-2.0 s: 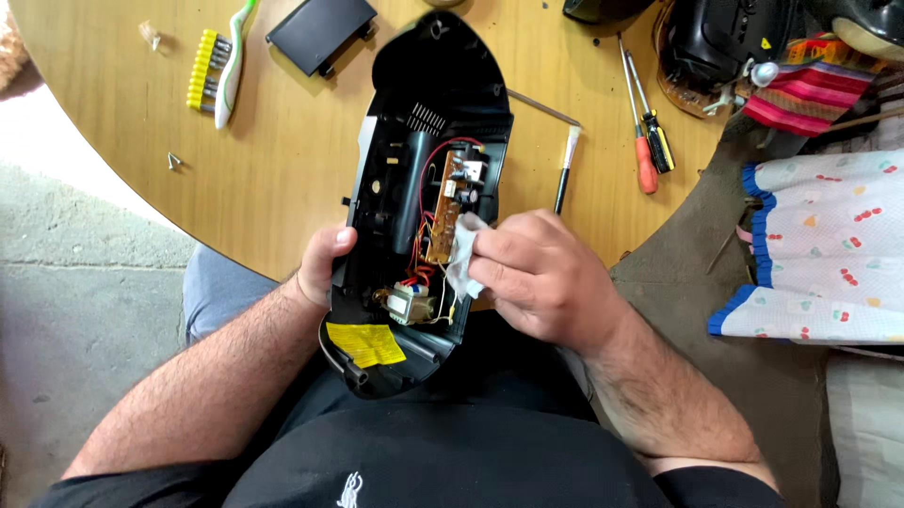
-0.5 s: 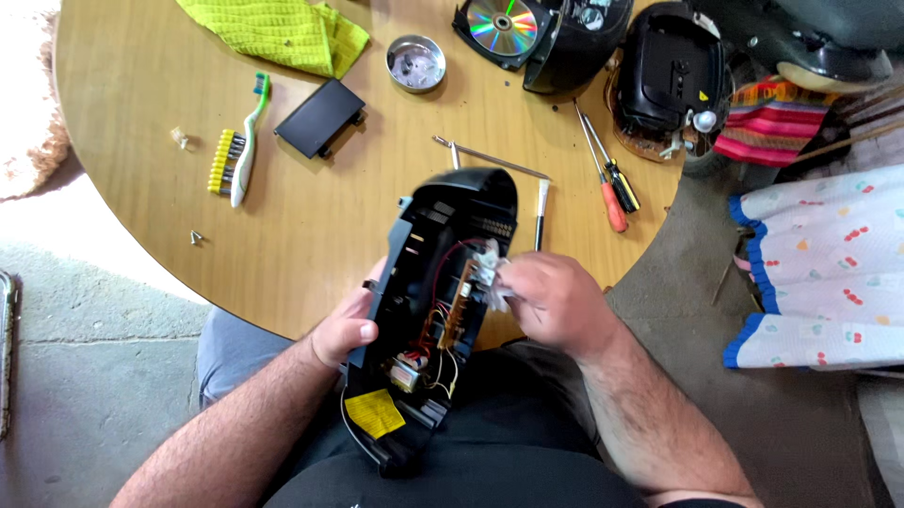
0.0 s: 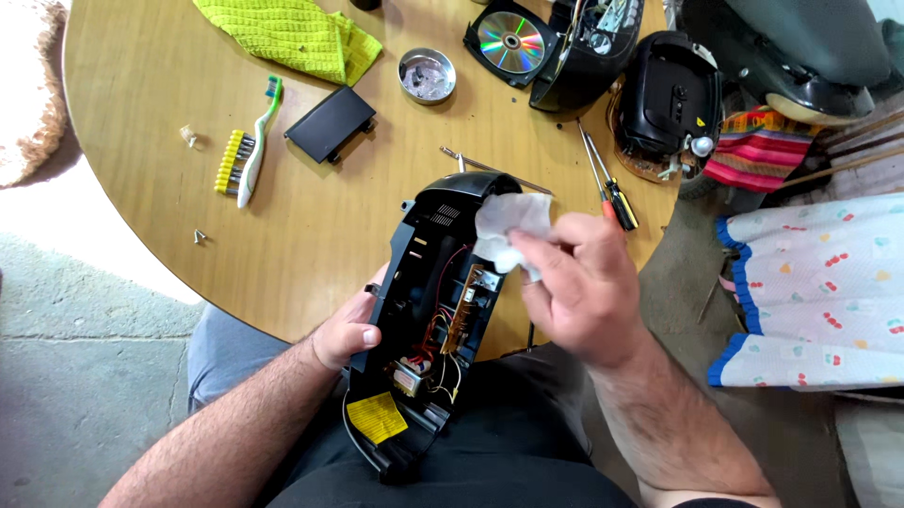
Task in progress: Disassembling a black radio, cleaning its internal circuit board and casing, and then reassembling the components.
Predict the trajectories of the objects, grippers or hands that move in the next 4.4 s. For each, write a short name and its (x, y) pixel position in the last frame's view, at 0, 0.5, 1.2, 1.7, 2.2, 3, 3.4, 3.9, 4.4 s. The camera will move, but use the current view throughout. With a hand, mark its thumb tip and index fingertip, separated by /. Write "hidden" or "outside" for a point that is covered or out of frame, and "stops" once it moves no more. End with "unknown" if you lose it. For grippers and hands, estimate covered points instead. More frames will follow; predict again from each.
white cleaning wipe: (508, 229) (469, 240) (561, 247) (469, 228) (536, 239) (522, 247) (465, 226) (463, 230) (453, 231)
left hand: (380, 342)/(431, 250) (386, 343)/(435, 251) (389, 349)/(439, 252) (400, 346)/(436, 250) (399, 360)/(436, 251) (401, 357)/(432, 244) (400, 353)/(434, 250) (404, 352)/(441, 258) (407, 350)/(444, 257)
right hand: (529, 255)/(512, 235) (470, 254)/(457, 233) (562, 282)/(557, 264) (432, 279)/(451, 227) (521, 280)/(520, 235) (542, 250)/(540, 264) (490, 235)/(468, 243) (497, 241)/(470, 236) (499, 241)/(453, 230)

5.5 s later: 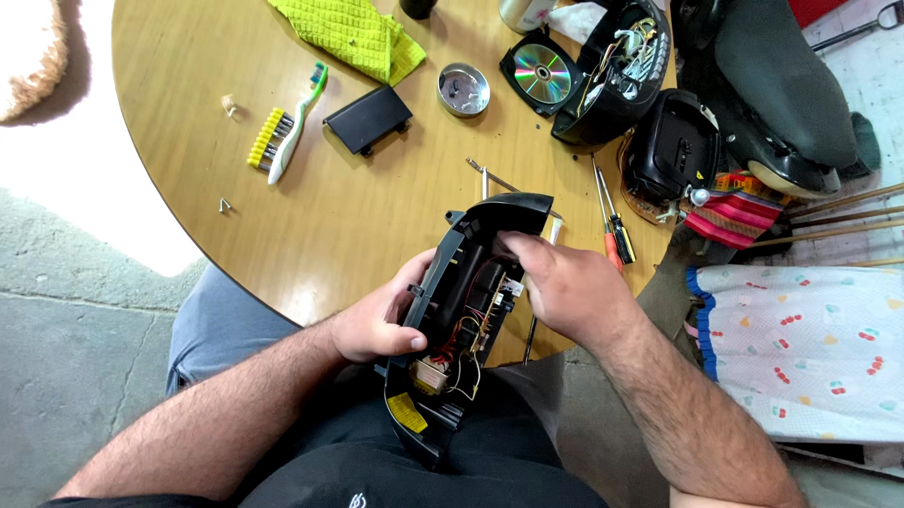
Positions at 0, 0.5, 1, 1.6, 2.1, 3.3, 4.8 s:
white cleaning wipe: (503, 244) (506, 229) (495, 230) (486, 238) (483, 240) (483, 234) (589, 273)
left hand: (427, 356)/(463, 254) (427, 362)/(464, 255) (432, 359)/(470, 256) (428, 361)/(460, 254) (434, 373)/(470, 277) (434, 365)/(466, 267) (429, 348)/(458, 278)
right hand: (536, 270)/(501, 234) (516, 246)/(495, 237) (530, 256)/(499, 250) (521, 288)/(489, 227) (526, 303)/(485, 236) (452, 300)/(482, 236) (612, 281)/(616, 279)

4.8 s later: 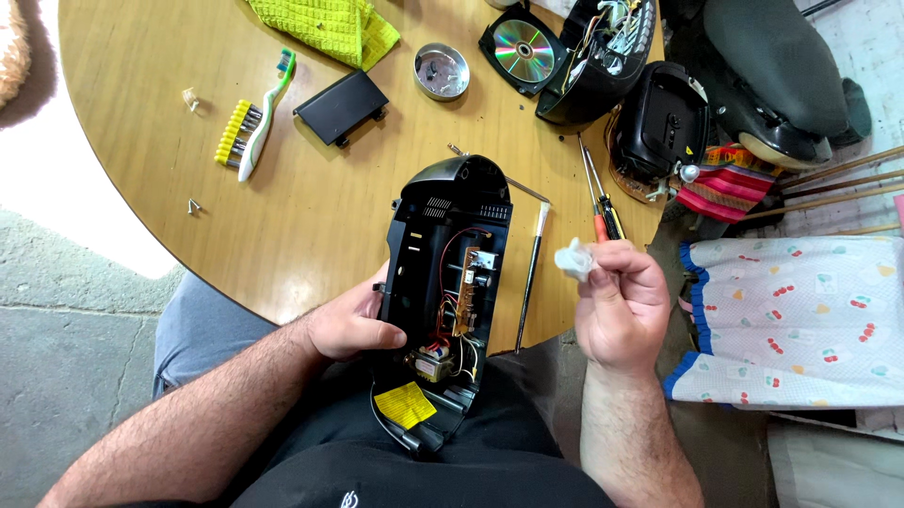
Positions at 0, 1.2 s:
black radio casing with circuit board: (442, 303) (416, 291)
left hand: (412, 346)/(440, 271) (368, 261)/(418, 274)
right hand: (598, 267)/(603, 265) (575, 290)/(592, 293)

